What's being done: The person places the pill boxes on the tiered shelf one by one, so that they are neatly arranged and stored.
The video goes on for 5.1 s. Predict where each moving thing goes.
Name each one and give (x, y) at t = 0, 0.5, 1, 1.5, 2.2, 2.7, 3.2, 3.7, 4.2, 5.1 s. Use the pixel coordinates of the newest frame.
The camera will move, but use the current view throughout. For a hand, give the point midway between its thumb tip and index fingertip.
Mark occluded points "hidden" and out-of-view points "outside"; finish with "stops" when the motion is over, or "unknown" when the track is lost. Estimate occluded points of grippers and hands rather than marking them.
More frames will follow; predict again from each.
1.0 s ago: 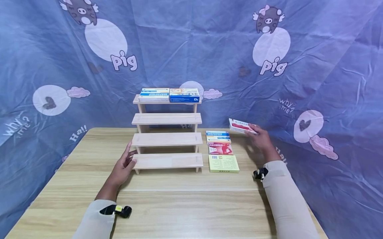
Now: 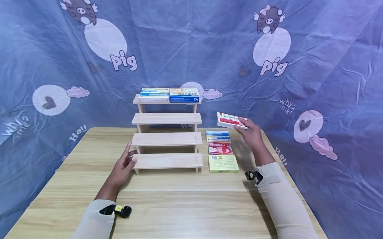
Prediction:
white pill box with red stripe: (232, 121) (226, 120) (215, 118) (198, 118) (175, 116) (163, 114) (155, 114) (153, 115) stops
right hand: (242, 122) (236, 120) (225, 119) (208, 120) (184, 117) (172, 115) (162, 114) (159, 115) stops

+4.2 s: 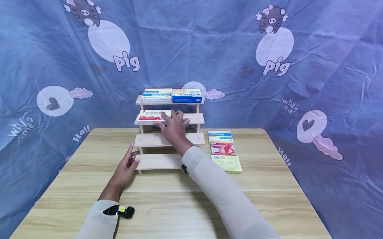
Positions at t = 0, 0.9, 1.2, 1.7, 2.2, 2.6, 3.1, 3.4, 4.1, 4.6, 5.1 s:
right hand: (160, 117) (161, 116) (161, 116) (163, 117) (168, 119) (177, 120) (191, 127) (201, 130) (215, 136) (227, 143) (233, 151)

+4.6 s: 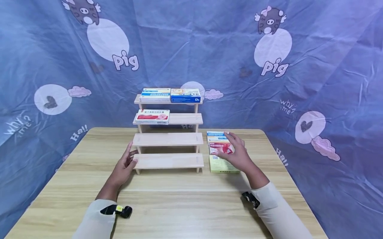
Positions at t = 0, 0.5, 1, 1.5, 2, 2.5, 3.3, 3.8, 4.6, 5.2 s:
yellow-green pill box: (223, 164) (223, 164) (223, 164) (223, 164) (223, 164) (229, 165) (230, 166) (230, 167) (233, 163) (234, 157)
right hand: (225, 143) (230, 151) (232, 156) (234, 159) (236, 164) (237, 168) (238, 170) (238, 169) (240, 166) (241, 162)

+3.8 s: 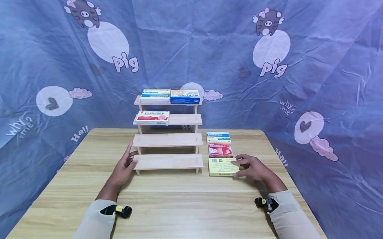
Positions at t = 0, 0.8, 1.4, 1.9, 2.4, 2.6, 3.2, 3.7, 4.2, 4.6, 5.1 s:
yellow-green pill box: (224, 167) (225, 163) (226, 159) (226, 153) (222, 142) (219, 138) (210, 126) (202, 119) (194, 114) (190, 114) (187, 116)
right hand: (238, 170) (239, 167) (240, 163) (241, 157) (238, 147) (235, 142) (226, 129) (218, 122) (209, 117) (204, 117) (201, 117)

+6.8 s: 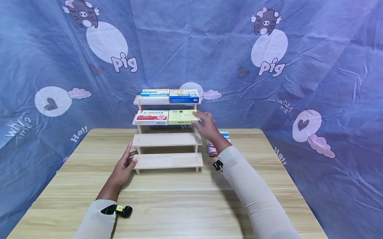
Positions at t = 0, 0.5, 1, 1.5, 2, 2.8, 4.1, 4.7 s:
right hand: (195, 116) (196, 116) (205, 118) (217, 124) (220, 133) (228, 144) (229, 151) (230, 152)

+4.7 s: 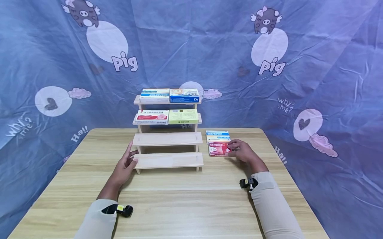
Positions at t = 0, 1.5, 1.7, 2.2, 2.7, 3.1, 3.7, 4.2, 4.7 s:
red and pink pill box: (220, 149) (219, 149) (219, 149) (220, 150) (220, 151) (220, 150) (221, 145) (223, 139) (217, 137)
right hand: (231, 151) (231, 153) (231, 153) (231, 154) (231, 154) (233, 153) (235, 148) (238, 143) (231, 141)

